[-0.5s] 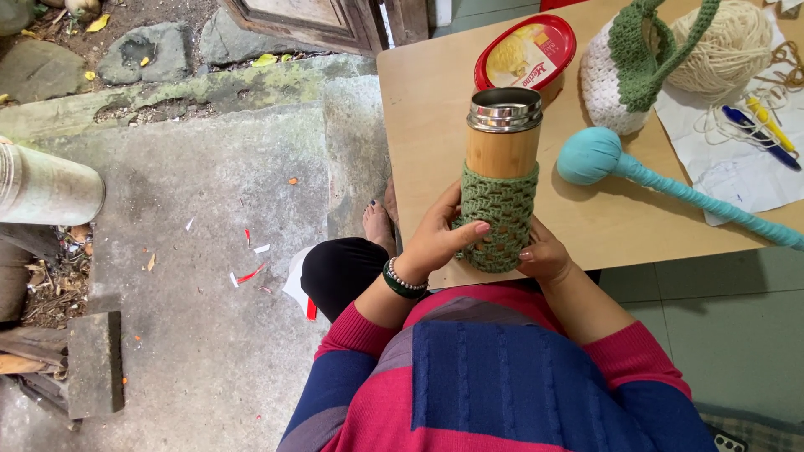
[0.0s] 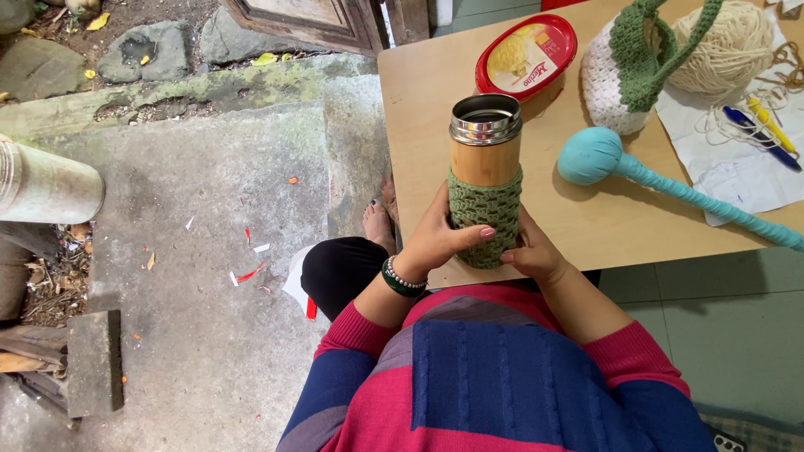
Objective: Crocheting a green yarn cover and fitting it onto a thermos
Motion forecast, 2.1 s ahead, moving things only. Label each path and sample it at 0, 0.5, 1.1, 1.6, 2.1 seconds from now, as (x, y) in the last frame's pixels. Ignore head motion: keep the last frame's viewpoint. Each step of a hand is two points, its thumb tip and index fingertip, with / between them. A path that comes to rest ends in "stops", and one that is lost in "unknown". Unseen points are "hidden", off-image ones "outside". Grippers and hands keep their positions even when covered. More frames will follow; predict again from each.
bamboo thermos with green crochet cover: (484, 185) (476, 181) (446, 171) (466, 174) (495, 193)
left hand: (492, 230)/(470, 165) (439, 186)/(463, 149) (432, 162)/(442, 138) (444, 136)/(471, 139) (475, 152)/(513, 163)
right hand: (498, 257)/(492, 186) (481, 257)/(491, 182) (516, 206)/(501, 177) (503, 223)/(499, 178) (514, 176)/(502, 112)

